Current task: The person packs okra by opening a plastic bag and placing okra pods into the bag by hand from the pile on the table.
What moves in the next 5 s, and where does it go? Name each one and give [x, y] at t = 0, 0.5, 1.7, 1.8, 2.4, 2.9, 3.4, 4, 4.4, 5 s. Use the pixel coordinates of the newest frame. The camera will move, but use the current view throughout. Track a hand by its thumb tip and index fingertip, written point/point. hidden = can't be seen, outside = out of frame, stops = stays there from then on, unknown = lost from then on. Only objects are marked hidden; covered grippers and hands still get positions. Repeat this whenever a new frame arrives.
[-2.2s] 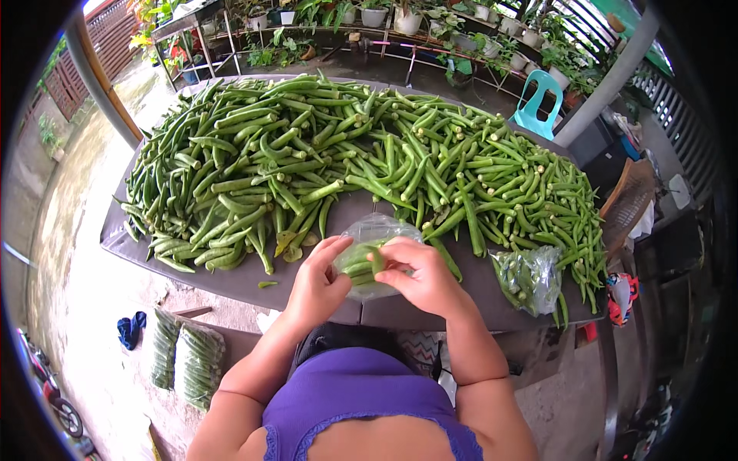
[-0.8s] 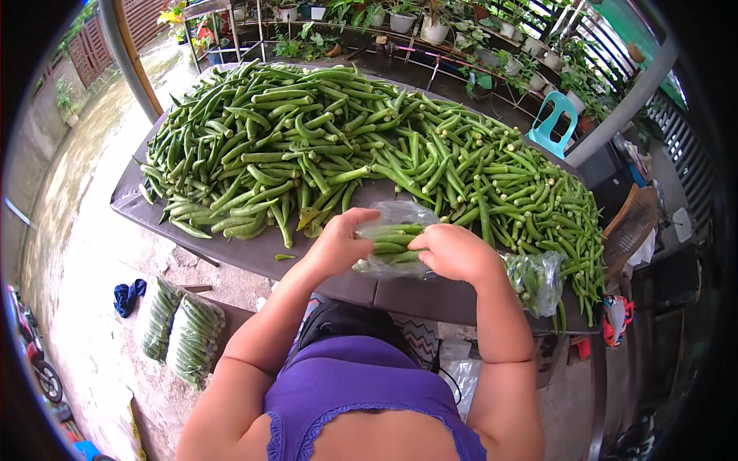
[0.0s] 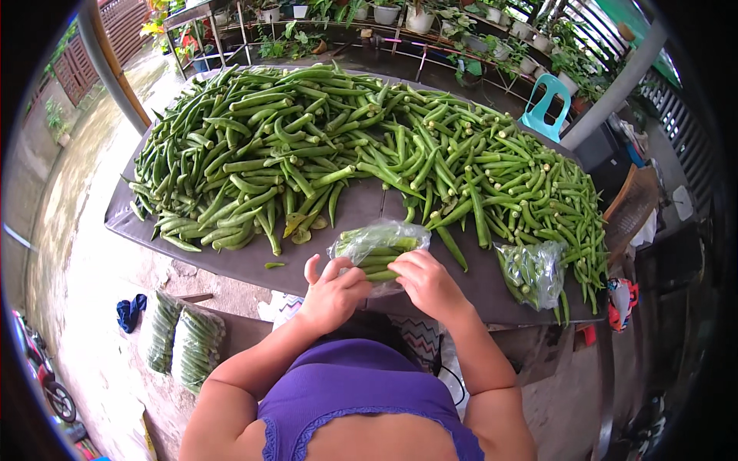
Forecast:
clear plastic bag of okra: [378, 254] [380, 257] [381, 257] [388, 260] [379, 261] [388, 252] [395, 245] [383, 245] [383, 242] [389, 243]
green okra pod: hidden hidden hidden hidden [404, 219] [392, 247] hidden hidden hidden hidden
left hand: [357, 293]/[366, 291] [353, 290]/[360, 288] [362, 290]/[378, 278] [361, 292]/[377, 281] [343, 284]/[353, 276] [365, 244]/[362, 224] [369, 220]/[369, 214] [363, 220]/[362, 215] [364, 236]/[364, 226] [364, 243]/[366, 229]
right hand: [399, 280]/[393, 269] [399, 289]/[403, 281] [413, 270]/[415, 267] [425, 225]/[427, 223] [405, 227]/[400, 217] [407, 256]/[401, 243] [398, 232]/[394, 224] [390, 231]/[387, 230] [394, 222]/[393, 215] [477, 187]/[474, 179]

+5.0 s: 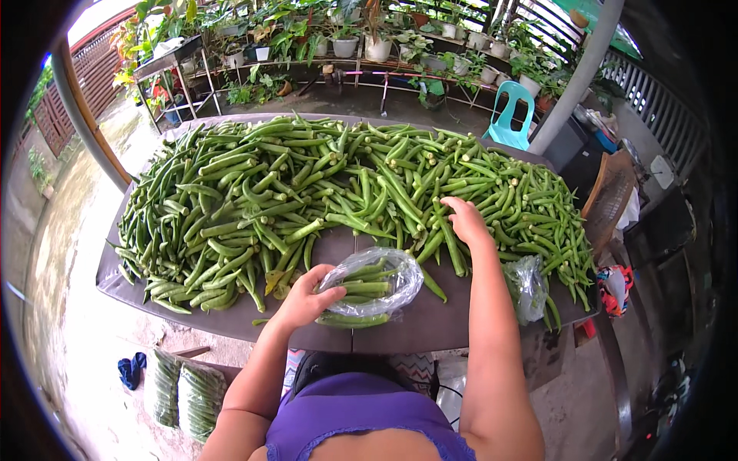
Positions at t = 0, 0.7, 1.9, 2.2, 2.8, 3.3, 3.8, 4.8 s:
green okra pod: hidden hidden hidden hidden [401, 269] [358, 288] hidden hidden
left hand: [342, 290]/[343, 276] [336, 274]/[341, 275] [330, 278]/[332, 276] [338, 283]/[338, 279] [345, 275]/[341, 270] [342, 286]/[339, 277] [337, 296]/[333, 292] [335, 271]/[332, 271]
right hand: [449, 215]/[445, 207] [388, 283]/[381, 271] [427, 218]/[424, 213] [435, 189]/[443, 195] [409, 269]/[410, 256] [370, 305]/[367, 300] [454, 189]/[450, 181] [402, 285]/[388, 265]

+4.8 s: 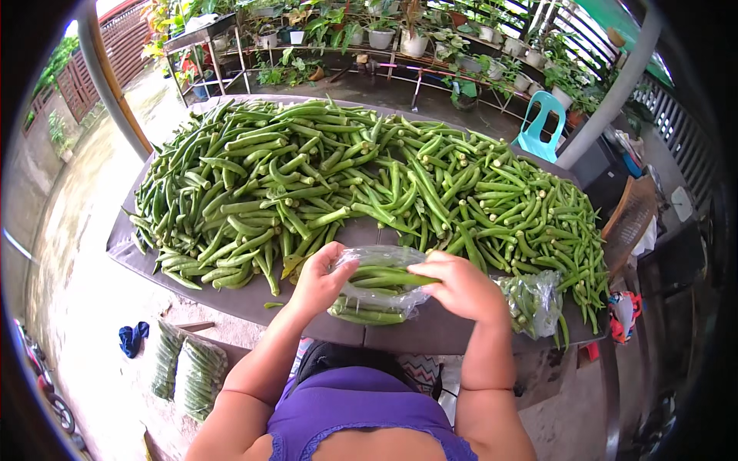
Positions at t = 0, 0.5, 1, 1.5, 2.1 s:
green okra pod: hidden hidden hidden [469, 209] [368, 254]
left hand: [356, 263]/[352, 263] [358, 256]/[359, 257] [352, 258]/[355, 256] [362, 295]/[357, 263] [352, 302]/[350, 299]
right hand: [423, 285]/[411, 263] [376, 258]/[380, 256] [457, 182]/[464, 193] [473, 200]/[464, 200] [372, 264]/[363, 255]

